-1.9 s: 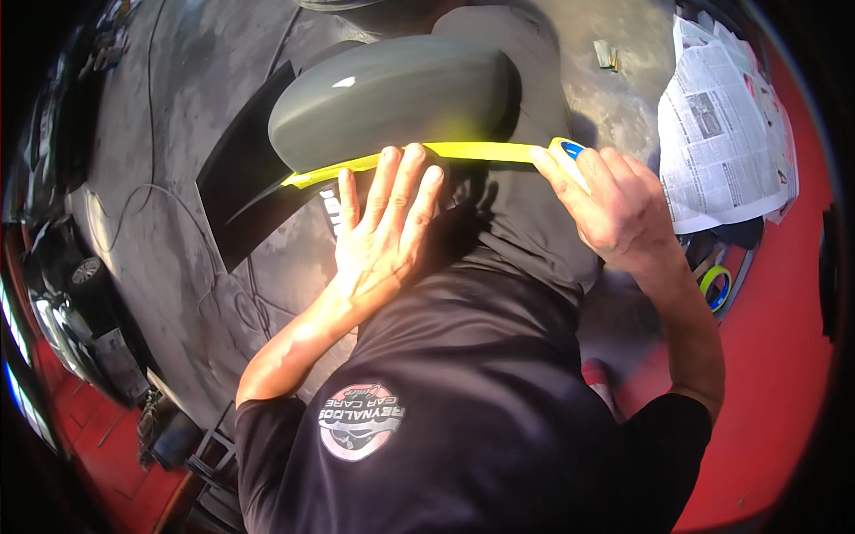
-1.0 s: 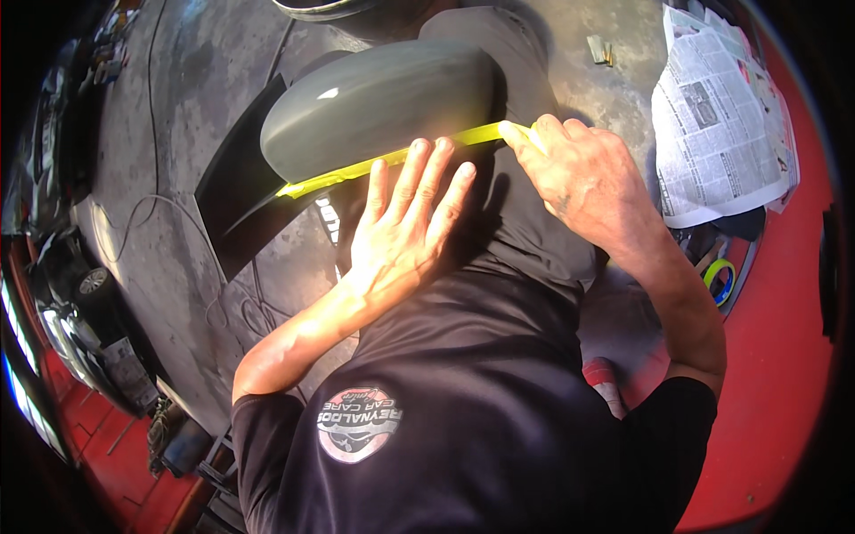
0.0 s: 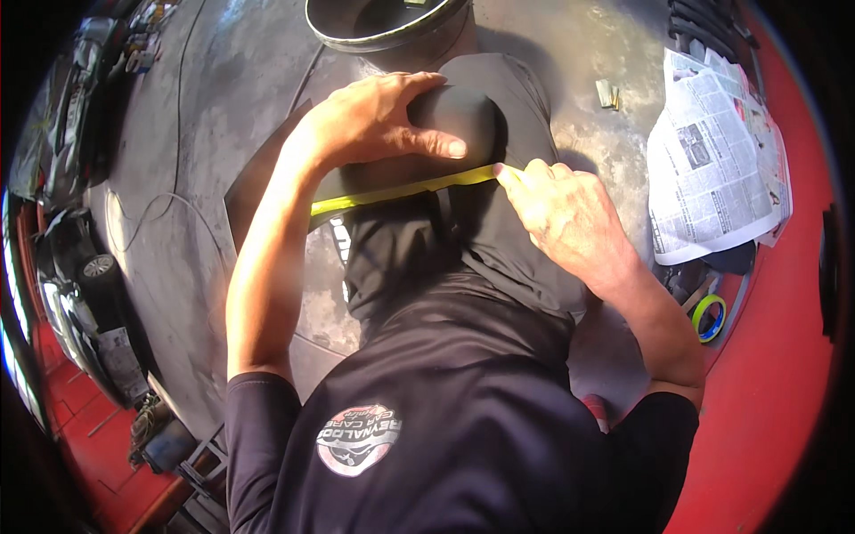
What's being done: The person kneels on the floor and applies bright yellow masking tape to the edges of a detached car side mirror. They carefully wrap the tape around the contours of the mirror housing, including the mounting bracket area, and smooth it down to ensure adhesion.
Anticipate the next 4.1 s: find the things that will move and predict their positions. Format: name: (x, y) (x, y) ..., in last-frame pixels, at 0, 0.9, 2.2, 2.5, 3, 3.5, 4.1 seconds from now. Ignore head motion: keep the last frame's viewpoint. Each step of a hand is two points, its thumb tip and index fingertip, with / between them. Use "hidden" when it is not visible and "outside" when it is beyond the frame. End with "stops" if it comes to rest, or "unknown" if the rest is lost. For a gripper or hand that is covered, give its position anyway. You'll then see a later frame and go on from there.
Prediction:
dark gray car side mirror: (381, 154) (375, 151) (479, 225) (483, 235) (485, 234) (479, 238) (508, 223)
yellow masking tape roll with blue core: (526, 180) (568, 184) (675, 300) (677, 310) (696, 276) (693, 237) (685, 288)
left hand: (457, 153)/(433, 77) (257, 196)/(265, 187) (381, 187)/(398, 141) (578, 221)/(590, 196) (584, 206)/(574, 181) (575, 214)/(574, 176) (524, 240)/(577, 179)
right hand: (529, 197)/(519, 178) (568, 205)/(535, 181) (661, 333)/(664, 299) (662, 330)/(677, 304) (679, 283)/(708, 281) (675, 231)/(711, 237) (673, 282)/(700, 285)

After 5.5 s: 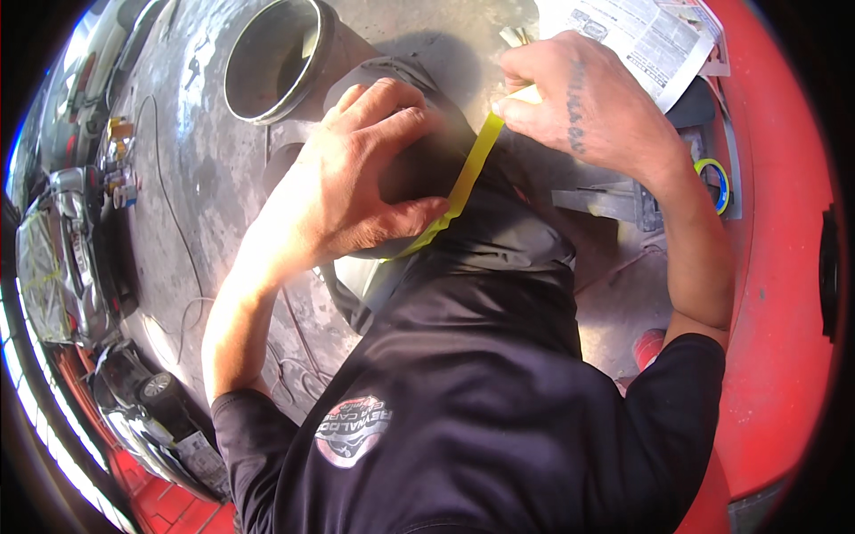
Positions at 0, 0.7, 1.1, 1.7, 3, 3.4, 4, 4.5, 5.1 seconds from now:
dark gray car side mirror: (407, 174) (410, 178) (413, 172) (416, 171) (356, 143) (357, 155) (377, 152) (391, 150) (314, 214)
yellow masking tape roll with blue core: (526, 96) (522, 92) (524, 94) (528, 126) (429, 94) (441, 90) (471, 99) (472, 37) (485, 110)
left hand: (426, 203)/(437, 126) (419, 203)/(469, 160) (427, 206)/(471, 159) (439, 196)/(464, 150) (428, 202)/(436, 120) (405, 188)/(432, 137) (407, 243)/(332, 154) (351, 272)/(354, 265) (299, 264)/(291, 245)
right hand: (509, 103)/(535, 80) (499, 101)/(531, 84) (501, 105)/(541, 95) (525, 109)/(552, 123) (444, 102)/(423, 76) (438, 85)/(422, 61) (468, 86)/(467, 49) (463, 39)/(462, 5) (560, 142)/(546, 107)

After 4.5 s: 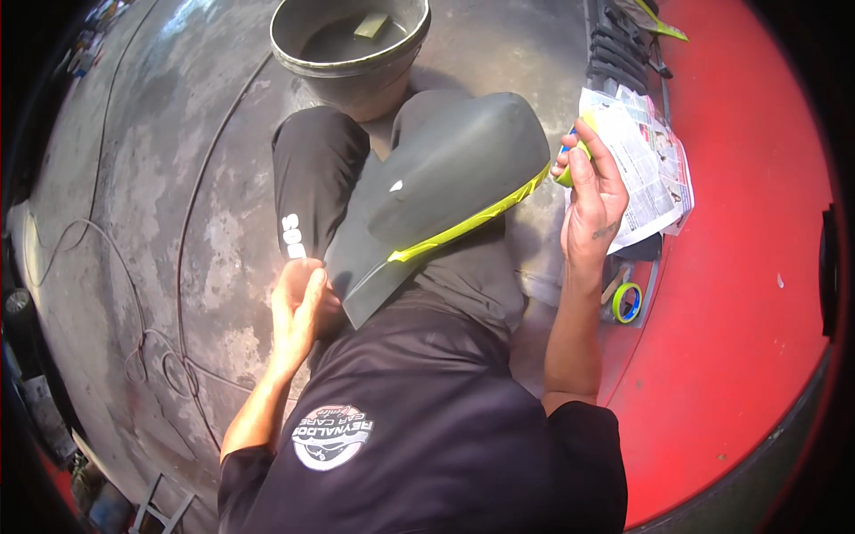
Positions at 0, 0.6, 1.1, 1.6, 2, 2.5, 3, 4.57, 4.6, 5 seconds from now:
dark gray car side mirror: (441, 180) (399, 210) (356, 237) (330, 246) (295, 242) (295, 242) (295, 242) (306, 230) stops
yellow masking tape roll with blue core: (573, 151) (554, 205) (534, 253) (442, 289) (401, 290) (374, 296) (348, 296) (322, 256) stops
left hand: (320, 272)/(320, 264) (300, 244)/(296, 217) (279, 252)/(281, 226) (286, 279)/(283, 257) (290, 340)/(270, 317) (336, 300)/(352, 292) (324, 263)/(331, 257) (329, 251)/(325, 228) (328, 251)/(325, 229) (330, 259)/(333, 232)
right hand: (574, 152)/(578, 123) (563, 243)/(559, 212) (567, 289)/(553, 244) (497, 335)/(435, 285) (445, 340)/(390, 275) (412, 348)/(345, 301) (397, 336)/(320, 301) (319, 267)/(327, 226) (316, 267)/(325, 228) (305, 257)/(326, 225)

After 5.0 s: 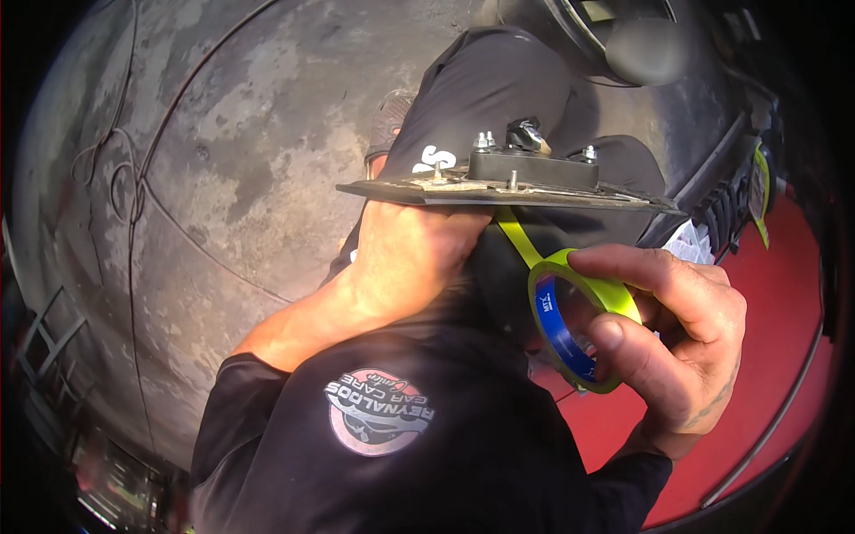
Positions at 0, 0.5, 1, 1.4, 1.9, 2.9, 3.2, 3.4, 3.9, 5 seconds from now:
left hand: (455, 224)/(489, 206) (447, 227)/(497, 202) (473, 231)/(470, 223) (470, 236)/(475, 222) (468, 233)/(478, 217) (467, 235)/(477, 218) (455, 240)/(478, 219) (435, 236)/(463, 209) (446, 237)/(477, 206) (437, 238)/(466, 212)

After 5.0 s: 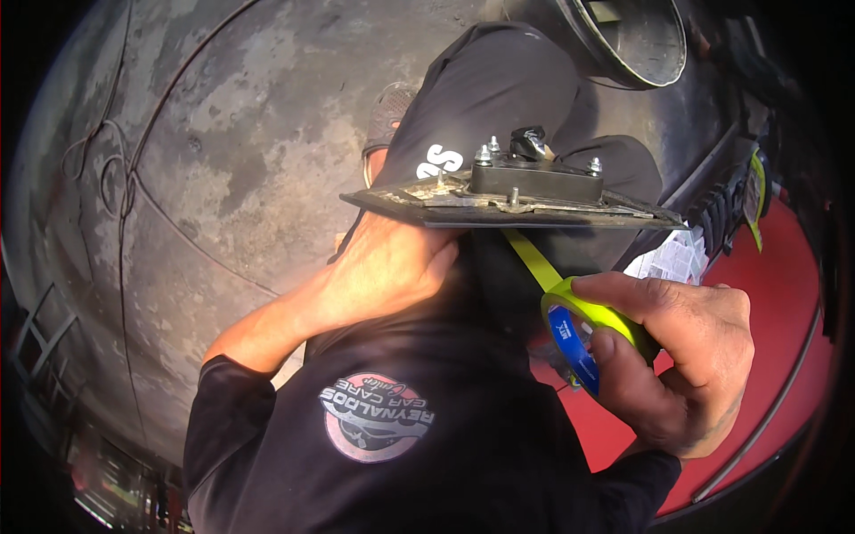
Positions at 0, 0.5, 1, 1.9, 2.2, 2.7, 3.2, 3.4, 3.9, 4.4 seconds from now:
yellow masking tape roll with blue core: (596, 336) (596, 353) (609, 346) (616, 352) (625, 340) (625, 349) (627, 348) (622, 346) (615, 348) (607, 343)
left hand: (444, 239)/(473, 212) (439, 237)/(466, 210) (436, 241)/(470, 212) (434, 256)/(490, 229) (425, 259)/(485, 231) (435, 255)/(498, 225) (440, 249)/(504, 225) (426, 254)/(491, 231) (413, 255)/(483, 235) (415, 251)/(485, 230)
right hand: (607, 337)/(590, 285) (603, 352)/(584, 310) (621, 347)/(607, 300) (605, 378)/(601, 317) (625, 358)/(620, 299) (622, 369)/(616, 312) (614, 370)/(615, 311) (615, 367)/(616, 308) (608, 365)/(609, 312) (606, 346)/(606, 303)

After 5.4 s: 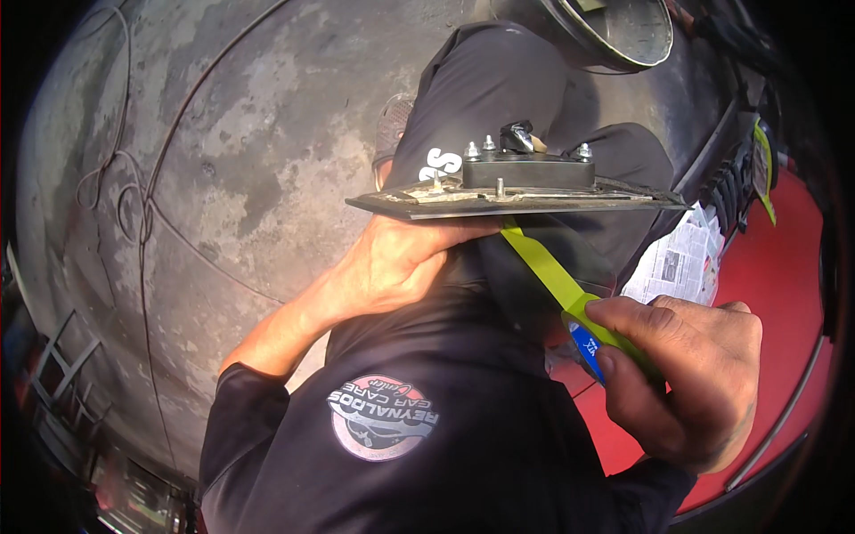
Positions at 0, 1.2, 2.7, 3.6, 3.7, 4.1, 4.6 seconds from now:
yellow masking tape roll with blue core: (612, 343) (612, 353) (645, 357) (634, 344) (631, 346) (648, 333) (647, 335)
left hand: (420, 250)/(490, 221) (425, 253)/(496, 237) (453, 277)/(498, 245) (437, 280)/(493, 248) (438, 283)/(490, 251) (431, 283)/(492, 258) (439, 292)/(494, 259)
right hand: (614, 351)/(601, 305) (607, 369)/(599, 322) (645, 378)/(649, 318) (649, 365)/(647, 327) (643, 369)/(640, 333) (663, 365)/(663, 317) (667, 367)/(665, 320)

